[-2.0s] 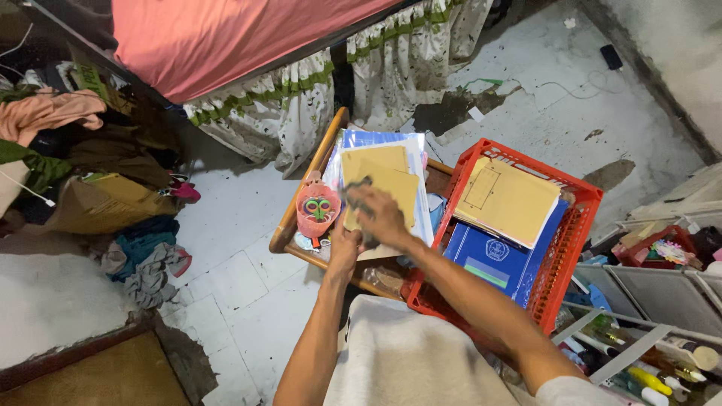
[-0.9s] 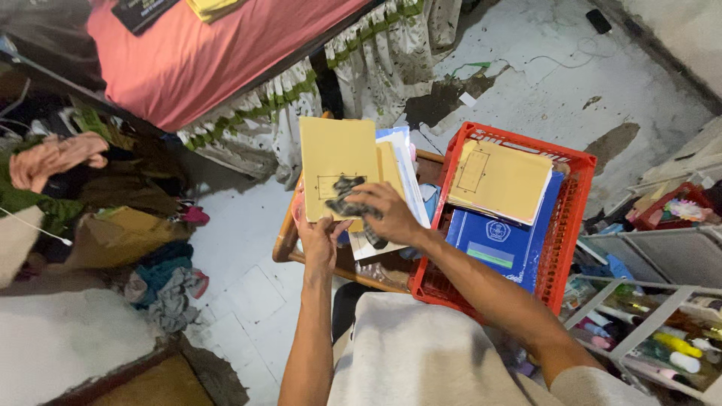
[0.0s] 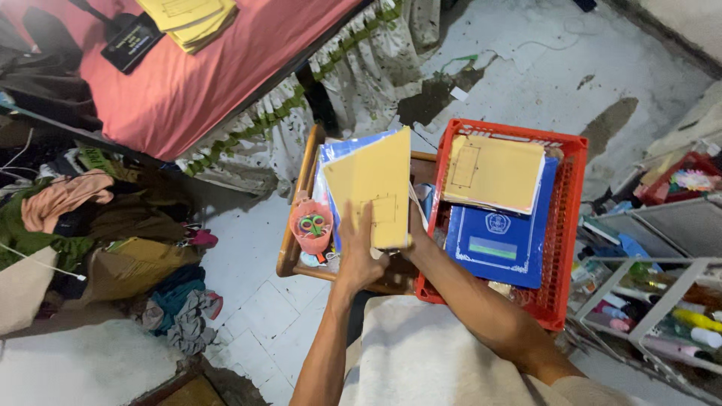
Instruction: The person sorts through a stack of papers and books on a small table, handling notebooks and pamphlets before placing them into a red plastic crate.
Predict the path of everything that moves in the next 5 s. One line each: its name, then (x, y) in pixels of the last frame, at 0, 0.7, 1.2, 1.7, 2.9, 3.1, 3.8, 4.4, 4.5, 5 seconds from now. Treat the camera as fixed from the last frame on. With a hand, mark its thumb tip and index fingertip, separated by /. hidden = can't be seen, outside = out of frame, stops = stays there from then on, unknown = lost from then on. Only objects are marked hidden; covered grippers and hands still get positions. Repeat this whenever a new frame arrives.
dark plaid cloth: (376, 213) (371, 230) (386, 202) (342, 207) (375, 185) (358, 193) (352, 197) (345, 190) stops
tan notebook with yellow sticker: (372, 189) (367, 207) (356, 212) (364, 209) (334, 204) (328, 198) (280, 192) (417, 211) (467, 181) (490, 170)
left hand: (376, 254)/(367, 204) (358, 236)/(365, 225) (349, 235)/(349, 223) (354, 248)/(351, 227) (340, 248)/(333, 226) (340, 244)/(334, 225) (301, 244)/(295, 232) (315, 243)/(327, 212) (350, 261)/(362, 231) outside
right hand: (396, 189)/(374, 187) (368, 231)/(365, 215) (385, 202)/(383, 185) (342, 217)/(334, 203) (375, 181)/(374, 164) (359, 202)/(355, 184) (354, 200)/(354, 181) (465, 216)/(465, 185) (496, 212)/(501, 186) (517, 190)/(525, 176)

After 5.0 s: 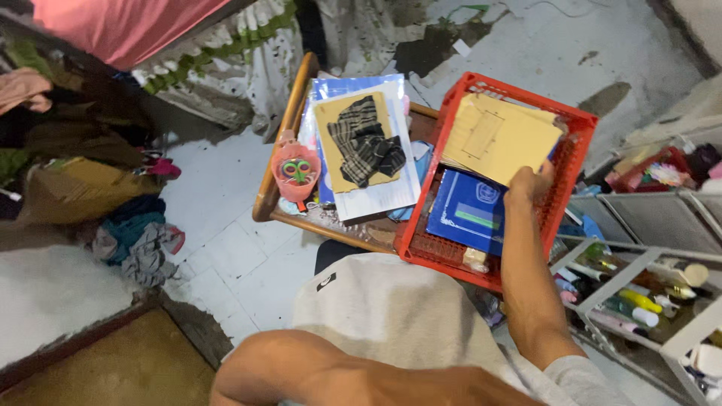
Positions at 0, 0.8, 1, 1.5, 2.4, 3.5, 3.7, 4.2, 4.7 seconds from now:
dark plaid cloth: (364, 142) (364, 142) (364, 142) (353, 142) (375, 139) (439, 172) (440, 177) (430, 181) (423, 188)
tan notebook with white label strip: (340, 135) (340, 135) (340, 135) (340, 135) (340, 135) (340, 135) (340, 135) (360, 129) (354, 135)
left hand: outside outside outside outside (336, 198)/(336, 194) (350, 184)/(327, 183) (350, 184)/(327, 184) (352, 185)/(327, 181) (350, 184)/(334, 180)
right hand: (524, 165)/(535, 153) (410, 150)/(417, 119) (363, 160)/(362, 121) (357, 185)/(340, 157) (380, 138)/(376, 119) (457, 147)/(444, 148) (458, 154)/(447, 151) (446, 156)/(434, 158) (437, 162)/(422, 164)

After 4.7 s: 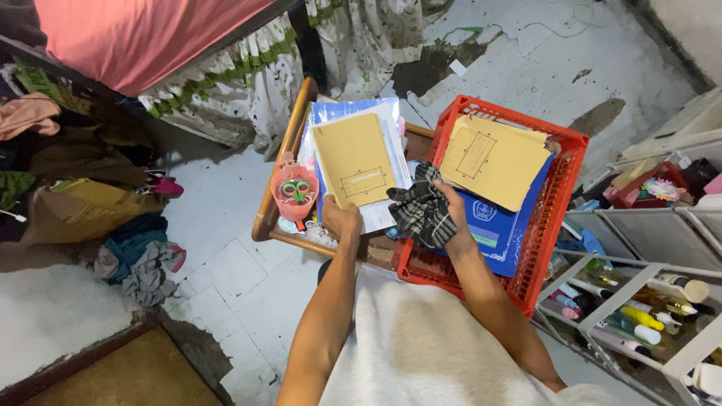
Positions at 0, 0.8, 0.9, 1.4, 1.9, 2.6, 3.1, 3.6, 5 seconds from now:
dark plaid cloth: (422, 208) (371, 181) (348, 187) (330, 172) (325, 199) (311, 193) (335, 138) (383, 187) (428, 176)
tan notebook with white label strip: (353, 160) (334, 184) (340, 176) (336, 183) (328, 176) (345, 178) (327, 198) (281, 163) (274, 298)
left hand: (351, 203)/(335, 199) (339, 225)/(329, 211) (341, 218)/(338, 211) (333, 225)/(331, 214) (334, 218)/(332, 206) (332, 219)/(321, 194) (321, 214)/(320, 197) (288, 201)/(284, 183) (311, 250)/(308, 222)
right hand: (436, 181)/(420, 183) (377, 160)/(382, 158) (346, 189)/(358, 162) (352, 182)/(334, 167) (345, 216)/(334, 193) (334, 213)/(311, 194) (363, 159)/(344, 135) (397, 177)/(385, 175) (427, 162)/(426, 157)

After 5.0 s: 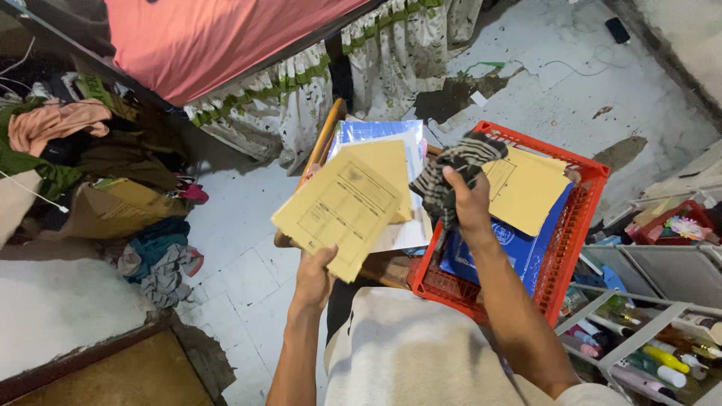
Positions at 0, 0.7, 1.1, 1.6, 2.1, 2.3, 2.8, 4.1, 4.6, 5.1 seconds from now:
dark plaid cloth: (449, 178) (378, 179) (330, 209) (388, 183) (401, 229) (398, 234) (431, 215) (412, 196) (458, 267) (494, 261)
tan notebook with white label strip: (337, 213) (361, 235) (344, 185) (322, 180) (343, 158) (342, 152) (354, 151) (370, 187) (402, 223) (496, 183)
left hand: (332, 249)/(329, 223) (366, 267)/(367, 236) (322, 215)/(331, 203) (290, 216)/(307, 197) (318, 207)/(315, 179) (322, 207)/(313, 176) (335, 219)/(329, 182) (347, 231)/(350, 204) (379, 254)/(399, 252) (355, 228)/(374, 205)
right hand: (447, 171)/(446, 168) (387, 188)/(381, 158) (344, 242)/(335, 217) (411, 200)/(404, 171) (422, 201)/(400, 205) (420, 207)/(403, 210) (445, 203)/(447, 191) (408, 161)/(410, 154) (469, 208)/(431, 210) (507, 224)/(492, 220)

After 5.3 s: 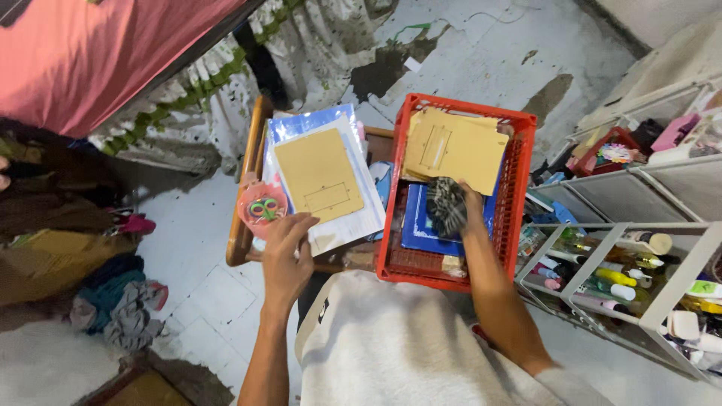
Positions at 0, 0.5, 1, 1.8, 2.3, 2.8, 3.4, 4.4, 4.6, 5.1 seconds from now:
dark plaid cloth: (446, 206) (439, 200) (460, 206) (474, 197) (480, 199) (471, 191) (404, 167) (334, 211) (329, 213) (282, 191)
tan notebook with white label strip: (456, 152) (446, 143) (456, 145) (452, 151) (455, 149) (451, 145) (433, 150) stops
left hand: (303, 238)/(313, 221) (311, 240)/(311, 229) (300, 233)/(294, 220) (302, 233)/(290, 224) (297, 231)/(289, 221) (303, 227)/(295, 218) (311, 226)/(290, 216) (309, 217)/(298, 205) (303, 217)/(302, 209) (309, 225)/(306, 212)
right hand: (459, 177)/(451, 172) (453, 168)/(457, 169) (480, 172)/(498, 173) (476, 162)/(485, 154) (479, 166)/(485, 160) (476, 166)/(482, 162) (419, 152)/(415, 134) (330, 203)/(340, 181) (322, 206)/(330, 184) (306, 213)/(279, 195)

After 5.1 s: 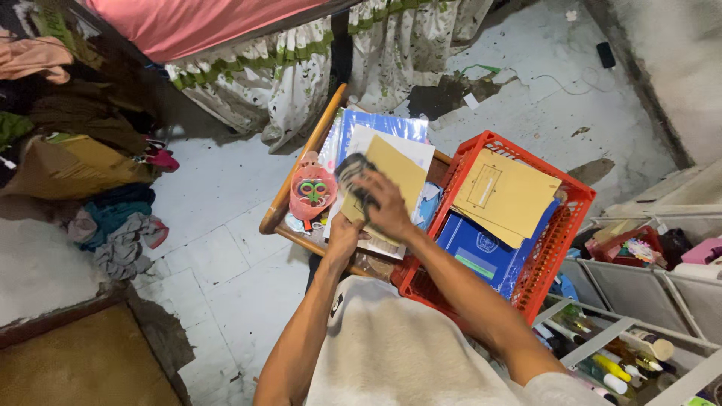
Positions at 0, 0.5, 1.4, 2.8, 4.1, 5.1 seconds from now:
dark plaid cloth: (357, 180) (348, 183) (359, 182) (427, 211) (371, 201) (375, 157)
plain tan notebook: (390, 180) (383, 177) (391, 174) (381, 168) (384, 191) (377, 201)
left hand: (362, 220)/(363, 206) (366, 219)/(365, 201) (359, 223)/(360, 205) (361, 216)/(327, 169) (366, 231)/(368, 219) (366, 230)/(368, 216)
right hand: (370, 208)/(354, 182) (354, 201)/(347, 179) (373, 210)/(361, 184) (414, 181)/(404, 171) (380, 233)/(369, 209) (384, 183)/(367, 163)

